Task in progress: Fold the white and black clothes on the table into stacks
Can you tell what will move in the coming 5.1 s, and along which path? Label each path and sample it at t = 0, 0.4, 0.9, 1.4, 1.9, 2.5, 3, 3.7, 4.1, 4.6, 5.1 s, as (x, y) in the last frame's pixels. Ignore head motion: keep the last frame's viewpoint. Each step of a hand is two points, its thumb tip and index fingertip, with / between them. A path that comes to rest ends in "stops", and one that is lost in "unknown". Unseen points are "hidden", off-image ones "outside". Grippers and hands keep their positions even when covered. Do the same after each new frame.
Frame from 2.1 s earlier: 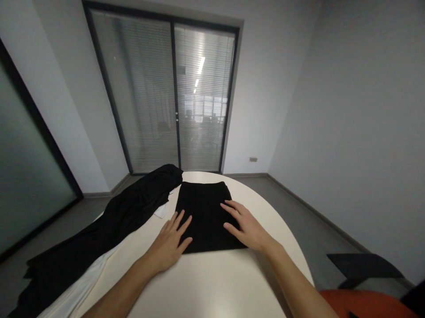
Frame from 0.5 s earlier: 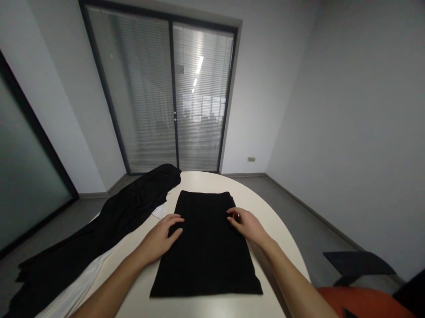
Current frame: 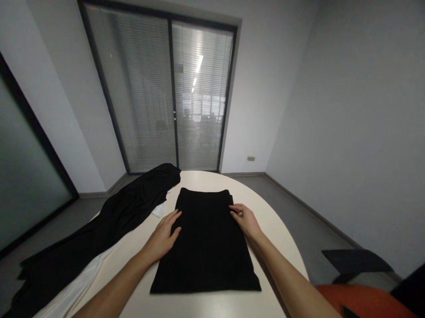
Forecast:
plain black folded garment: (205, 236) (205, 237) (206, 237) (205, 238) (206, 245) (206, 251) stops
left hand: (179, 226)/(181, 213) (178, 225)/(176, 214) (177, 228)/(171, 219) (179, 238)/(170, 221) (173, 252)/(169, 225) (176, 215)/(176, 214) (176, 204)/(177, 212) (176, 205)/(176, 204) (177, 204)/(175, 201) (181, 206)/(180, 199) (181, 198)/(178, 195)
right hand: (232, 211)/(229, 207) (232, 214)/(230, 206) (232, 216)/(236, 206) (232, 230)/(237, 211) (239, 247)/(237, 221) (231, 208)/(233, 207) (232, 200)/(232, 208) (233, 202)/(233, 207) (233, 201)/(234, 201) (230, 203)/(231, 201) (237, 201)/(237, 198)

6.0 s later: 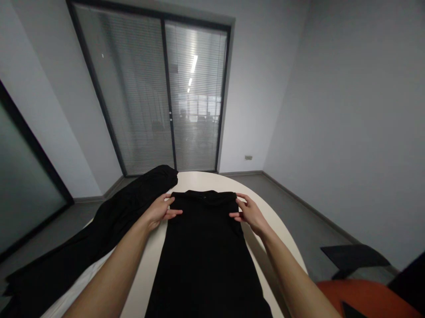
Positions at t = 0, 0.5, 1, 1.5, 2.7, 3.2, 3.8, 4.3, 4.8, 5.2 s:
plain black folded garment: (205, 252) (205, 251) (206, 236) (206, 250) (207, 258) (206, 242) stops
left hand: (176, 198)/(175, 195) (175, 197)/(172, 195) (176, 192)/(176, 189) (165, 224)/(172, 217) (169, 222)/(169, 220) (175, 219)/(174, 216) (176, 220)/(171, 218) (175, 216)/(173, 214) (186, 220)/(187, 210) (199, 252)/(199, 222)
right hand: (235, 199)/(235, 195) (234, 204)/(235, 197) (233, 203)/(232, 197) (249, 238)/(245, 227) (239, 214)/(244, 226) (233, 210)/(238, 216) (208, 256)/(200, 233) (209, 266)/(208, 258) (206, 265)/(201, 218) (212, 232)/(216, 211)

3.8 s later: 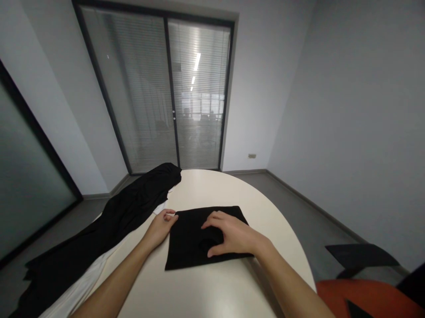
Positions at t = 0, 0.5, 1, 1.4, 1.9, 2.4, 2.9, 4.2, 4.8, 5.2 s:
plain black folded garment: (209, 236) (209, 236) (209, 236) (209, 237) (209, 237) (209, 238) (207, 241) (220, 242) (221, 236) (221, 236)
left hand: (180, 215)/(176, 214) (180, 211)/(177, 210) (190, 215)/(191, 206) (203, 246)/(202, 218) (202, 247)/(202, 219) (189, 223)/(189, 212) (186, 226)/(178, 233) (200, 256)/(202, 229) (221, 296)/(238, 265) (224, 289)/(238, 263)
right hand: (212, 250)/(204, 228) (212, 259)/(211, 252) (210, 258)/(205, 214) (215, 227)/(220, 207) (204, 231)/(205, 210) (207, 279)/(196, 224) (228, 252)/(213, 225) (229, 210)/(235, 212) (228, 206)/(230, 204) (231, 212)/(232, 199)

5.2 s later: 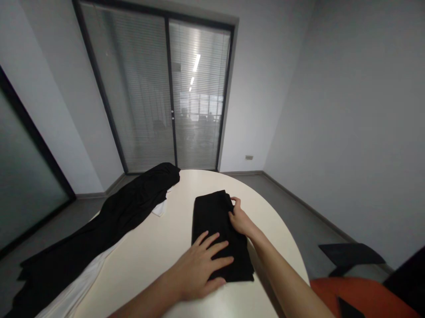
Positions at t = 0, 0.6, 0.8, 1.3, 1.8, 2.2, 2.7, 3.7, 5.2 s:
plain black folded garment: (220, 235) (221, 233) (229, 221) (249, 204) (251, 199) (251, 200) (256, 198) stops
black Nike T-shirt: (111, 221) (111, 221) (111, 221) (111, 221) (111, 221) (111, 221) (111, 221) (111, 221) (133, 225)
left hand: (223, 286)/(237, 260) (203, 236)/(207, 225) (197, 231)/(195, 218) (197, 231)/(194, 218) (197, 230)/(194, 219) (196, 230)/(194, 219) (195, 231)/(193, 220) (188, 224)/(187, 214) (174, 225)/(192, 213)
right hand: (230, 212)/(231, 199) (228, 206)/(226, 198) (235, 198)/(233, 190) (253, 187)/(253, 182) (254, 184)/(255, 179) (246, 188)/(252, 186) (232, 201)/(235, 191) (238, 201)/(239, 191) (233, 205)/(232, 194)

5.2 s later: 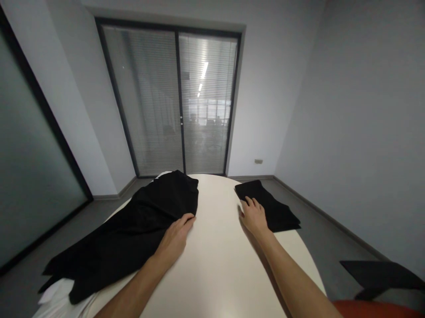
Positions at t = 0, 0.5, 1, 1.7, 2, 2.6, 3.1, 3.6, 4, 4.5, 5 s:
black Nike T-shirt: (143, 228) (174, 230) (183, 241) (191, 255) (196, 258) (216, 261) (207, 265) (203, 256) (192, 244) (194, 250) (191, 252)
left hand: (182, 231)/(199, 220) (202, 241)/(200, 218) (191, 223)/(190, 214) (213, 261)/(222, 256) (208, 243)/(213, 242) (216, 262)/(222, 248) (202, 234)/(202, 221) (178, 222)/(183, 215) (163, 212)/(170, 207) (187, 227)/(187, 220) (180, 213)/(183, 211)
right hand: (242, 212)/(240, 201) (224, 227)/(221, 229) (221, 229)/(219, 216) (207, 225)/(209, 207) (218, 214)/(213, 210) (259, 193)/(260, 195) (220, 232)/(219, 229) (228, 211)/(226, 211) (248, 194)/(247, 190) (228, 217)/(230, 217) (225, 227)/(232, 233)

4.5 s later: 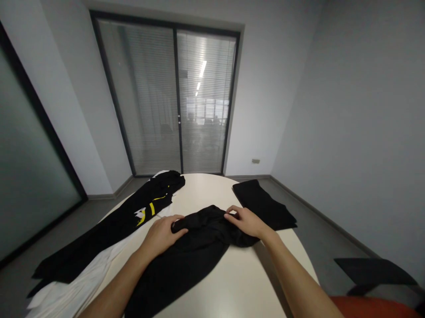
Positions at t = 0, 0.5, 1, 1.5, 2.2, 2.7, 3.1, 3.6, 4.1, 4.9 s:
black Nike T-shirt: (191, 250) (188, 252) (188, 253) (189, 248) (187, 240) (187, 240) (187, 238) (187, 238) (206, 236) (209, 238)
left hand: (184, 227)/(184, 220) (176, 213)/(180, 211) (175, 212)/(175, 211) (171, 217)/(168, 212) (164, 207)/(162, 196) (179, 233)/(182, 225) (167, 214)/(170, 212) (166, 212)/(168, 209) (167, 212)/(151, 197) (181, 225)/(185, 221)
right hand: (226, 216)/(228, 217) (222, 227)/(229, 233) (230, 225)/(230, 224) (240, 197)/(239, 196) (243, 199)/(243, 192) (242, 213)/(238, 205) (251, 198)/(252, 189) (225, 213)/(219, 212) (242, 206)/(232, 198) (237, 201)/(233, 200)

